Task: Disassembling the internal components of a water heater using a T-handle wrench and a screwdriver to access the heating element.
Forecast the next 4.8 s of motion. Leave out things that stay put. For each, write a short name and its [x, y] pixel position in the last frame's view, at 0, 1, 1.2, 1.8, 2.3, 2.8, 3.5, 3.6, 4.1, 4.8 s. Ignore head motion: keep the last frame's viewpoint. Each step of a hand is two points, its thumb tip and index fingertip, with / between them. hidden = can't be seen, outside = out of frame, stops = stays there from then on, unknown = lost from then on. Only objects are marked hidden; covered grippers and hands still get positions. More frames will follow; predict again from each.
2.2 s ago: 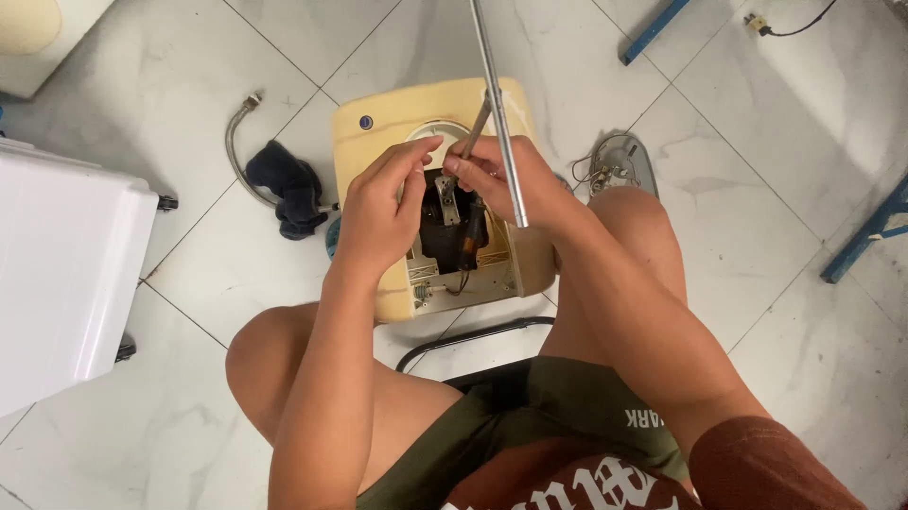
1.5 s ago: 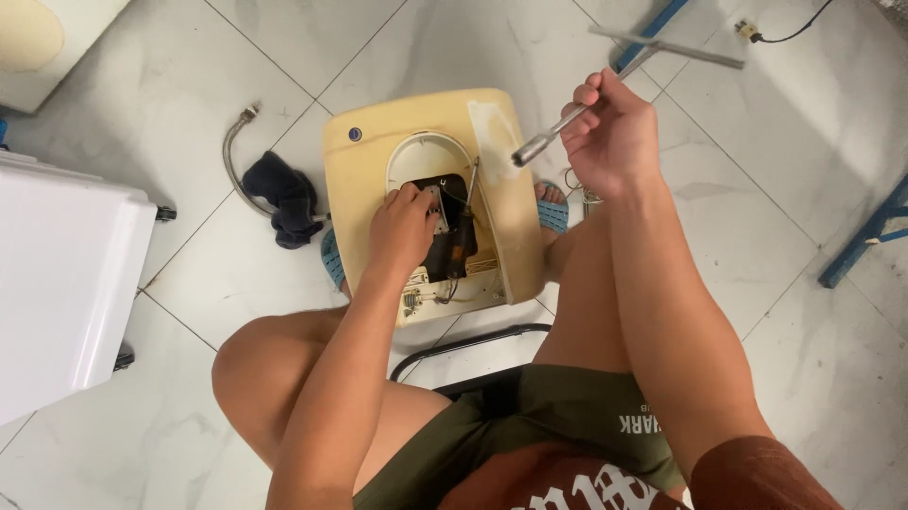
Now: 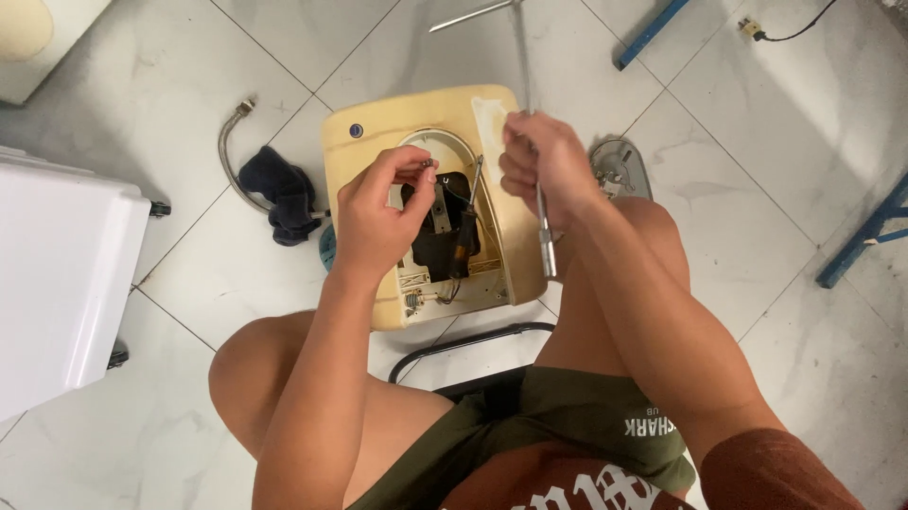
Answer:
steel T-handle socket wrench: [529, 120] [465, 143] [466, 142] [466, 140] [485, 115] [494, 126] [493, 125] [493, 123] stops
small metal nut: [428, 163] [438, 169] [439, 168] [442, 167] [464, 159] [474, 174] [478, 196] [478, 197] [484, 206] [489, 211]
left hand: [426, 170]/[426, 158] [439, 172]/[442, 165] [441, 172]/[442, 160] [440, 174]/[442, 156] [396, 178]/[406, 158] [415, 197]/[426, 182] [438, 226]/[448, 212] [439, 230]/[442, 211] [442, 230]/[439, 216] [441, 225]/[439, 219]
right hand: [511, 114]/[509, 139] [454, 165]/[462, 175] [452, 167]/[460, 174] [454, 167]/[457, 171] [472, 164]/[461, 157] [484, 179]/[463, 166] [488, 204]/[467, 189] [489, 208]/[467, 192] [490, 215]/[471, 200] [496, 219]/[477, 208]

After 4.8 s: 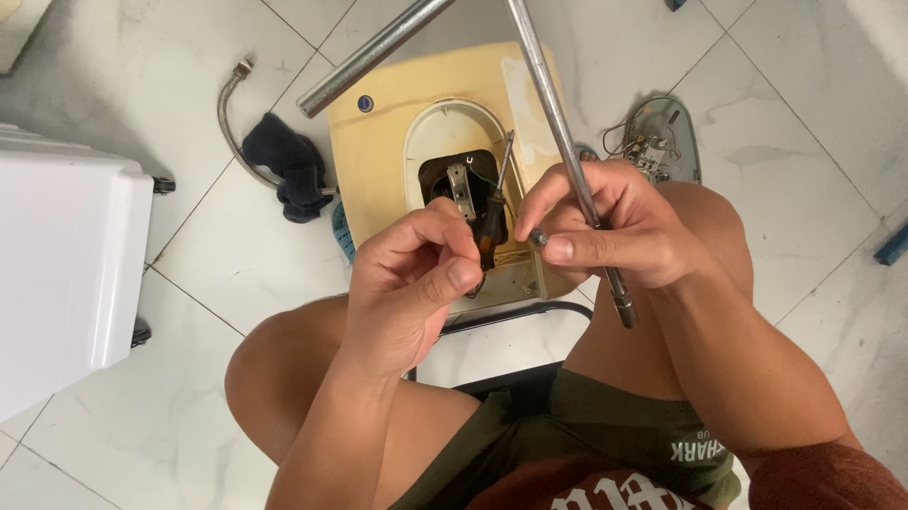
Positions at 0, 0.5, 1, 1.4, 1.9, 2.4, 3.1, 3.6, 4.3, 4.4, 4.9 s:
steel T-handle socket wrench: [556, 120] [562, 121] [555, 126] [550, 128] [552, 123] [568, 115] [683, 91] [715, 196] [841, 184] outside [549, 188]
small metal nut: [538, 238] [539, 224] [534, 223] [528, 222] [529, 214] [539, 198] [618, 121] hidden hidden hidden hidden
left hand: [479, 264]/[476, 253] [475, 251]/[495, 241] [485, 263]/[488, 242] [488, 261]/[481, 249] [474, 246]/[490, 211] [386, 202]/[469, 161] [446, 212]/[456, 198] [447, 204]/[445, 200] [371, 182]/[430, 174] [340, 203]/[428, 166] [371, 296]/[388, 286]
right hand: [547, 250]/[522, 233] [550, 238]/[521, 219] [547, 238]/[518, 219] [541, 237]/[513, 218] [543, 227]/[516, 209] [553, 211]/[525, 202] [625, 134]/[601, 130] [697, 207]/[691, 209] [812, 193]/[807, 179] [880, 175]/[880, 148] [542, 224]/[530, 186]

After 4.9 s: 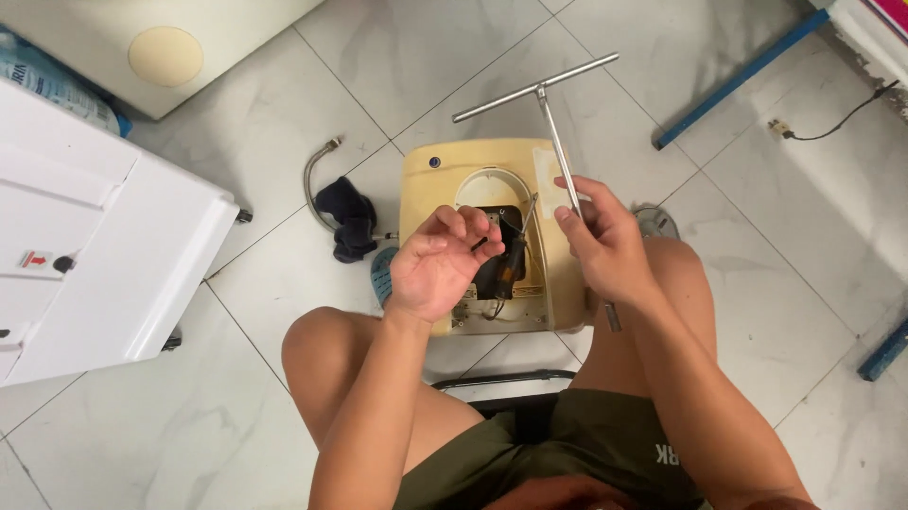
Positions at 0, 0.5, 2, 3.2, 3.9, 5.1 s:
steel T-handle socket wrench: [570, 188] [584, 189] [572, 199] [406, 206] [403, 200] hidden
flat metal bracket: [494, 222] [494, 222] [494, 222] [494, 222] [530, 170] [669, 288]
left hand: [442, 243]/[457, 235] [471, 233]/[474, 228] [433, 186]/[448, 196] [391, 165]/[423, 167] [388, 157]/[419, 161] unknown
right hand: [564, 214]/[559, 186] [579, 217]/[571, 196] [571, 224]/[562, 205] [507, 243]/[509, 251] [524, 190]/[543, 197] [665, 286]/[681, 288]

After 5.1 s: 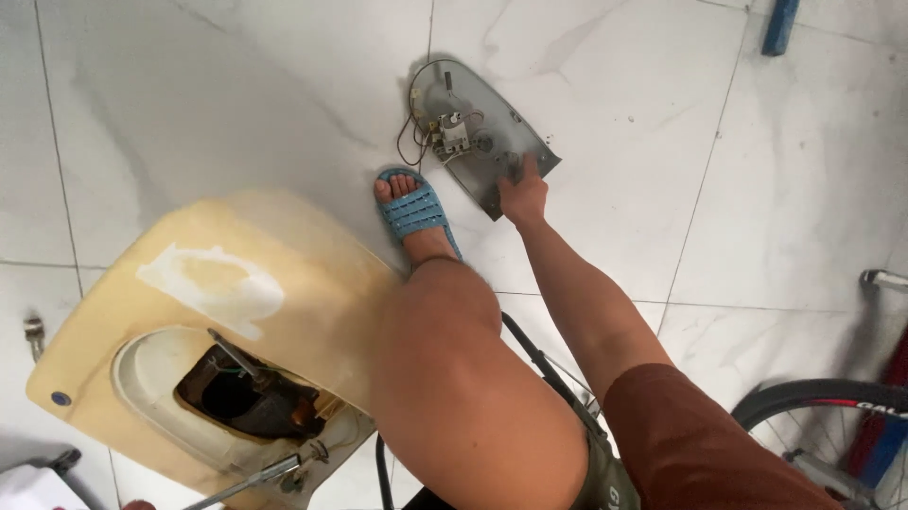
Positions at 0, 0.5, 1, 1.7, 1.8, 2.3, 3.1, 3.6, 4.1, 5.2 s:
black and orange screwdriver: [277, 387] [277, 387] [277, 387] [245, 428] [456, 305] [558, 287] hidden hidden hidden hidden
yellowed water heater: [227, 361] [227, 361] [227, 361] [227, 361] [227, 361] [227, 361] [227, 361] [227, 361] [219, 394] [230, 376]
right hand: [504, 180]/[525, 158] [515, 160]/[515, 146] outside/[248, 471] outside [414, 492]/[387, 486] [541, 296]/[537, 293] [333, 453]/[307, 436] outside/[337, 487] outside/[320, 507] [294, 495]/[292, 490]

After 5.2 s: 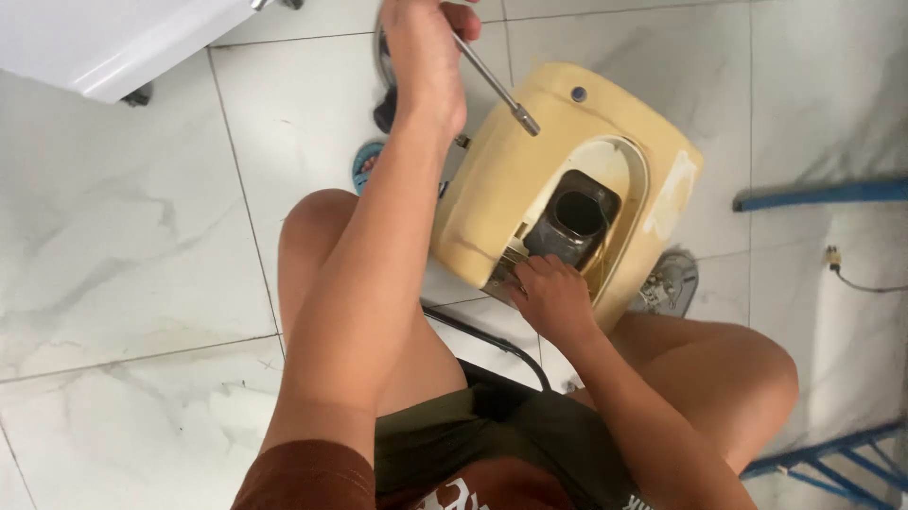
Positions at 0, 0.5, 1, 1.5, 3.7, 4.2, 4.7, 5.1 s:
steel T-handle socket wrench: [461, 45] [422, 67] [442, 34] [524, 50] [484, 148] [503, 149] [525, 150] [544, 152]
white power cable with wire ends: hidden hidden [526, 279] [564, 278] outside outside [680, 487] hidden
left hand: outside outside outside/[477, 36] [535, 54]/[539, 97] [498, 92]/[496, 87] unknown
right hand: [510, 285]/[527, 285] [511, 286]/[525, 286] [513, 281]/[537, 291] [559, 279]/[585, 289] outside outside outside [824, 450]/[815, 434]

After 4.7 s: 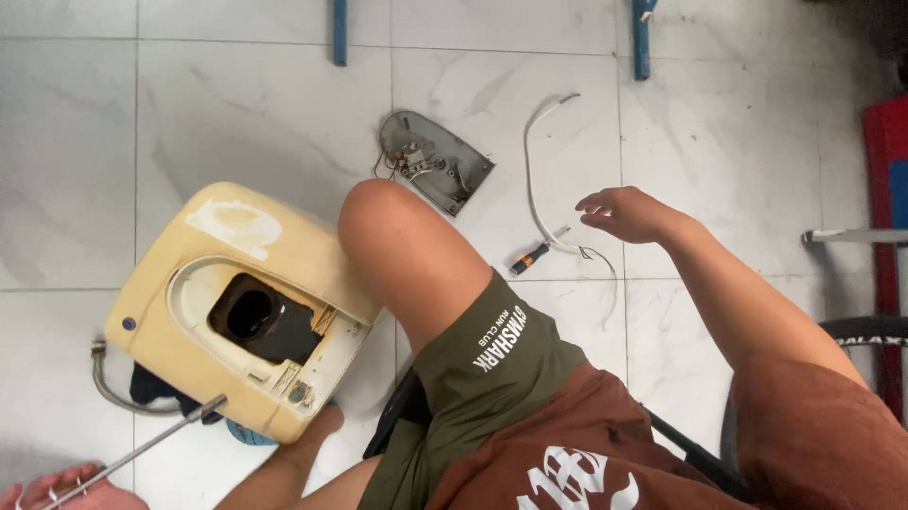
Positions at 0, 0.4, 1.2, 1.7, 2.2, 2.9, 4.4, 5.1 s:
steel T-handle socket wrench: [66, 475] [54, 474] outside outside outside outside outside outside
right hand: [586, 219]/[579, 210] [404, 201]/[391, 204] [227, 332]/[238, 329] [253, 324]/[265, 324] [284, 306]/[296, 303] [298, 290]/[322, 281] [280, 300]/[296, 301] [281, 299]/[295, 294]

